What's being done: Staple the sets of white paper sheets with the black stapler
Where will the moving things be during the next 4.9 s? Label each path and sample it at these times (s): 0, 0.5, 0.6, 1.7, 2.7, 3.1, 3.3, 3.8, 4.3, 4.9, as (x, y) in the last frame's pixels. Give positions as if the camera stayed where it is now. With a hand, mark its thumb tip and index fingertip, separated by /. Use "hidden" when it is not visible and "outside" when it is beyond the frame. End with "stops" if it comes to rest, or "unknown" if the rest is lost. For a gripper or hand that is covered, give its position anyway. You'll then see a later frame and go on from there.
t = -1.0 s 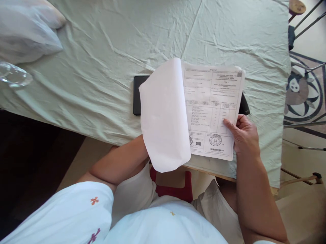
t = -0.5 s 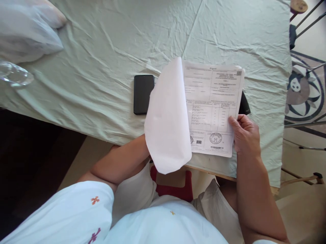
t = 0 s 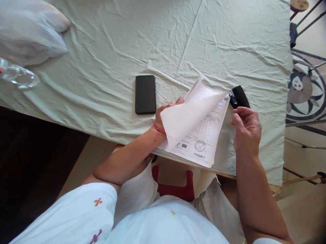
stack of white paper sheets: (196, 123) (202, 129) (201, 128) (208, 140) (211, 141) (215, 141) (213, 142) (211, 151) (211, 155) (208, 141)
left hand: (187, 112)/(181, 106) (183, 109)/(182, 113) (184, 108)/(180, 113) (187, 108)/(185, 108) (195, 107)/(200, 113) (192, 105)/(198, 110) (194, 105)/(197, 106) (199, 113)/(197, 122) (199, 117)/(195, 124) (189, 102)/(184, 111)
right hand: (235, 114)/(237, 110) (228, 123)/(223, 137) (223, 124)/(226, 135) (229, 118)/(226, 120) (246, 111)/(246, 118) (254, 110)/(252, 121) (251, 111)/(249, 122) (233, 115)/(231, 103) (234, 115)/(227, 108) (237, 113)/(239, 106)

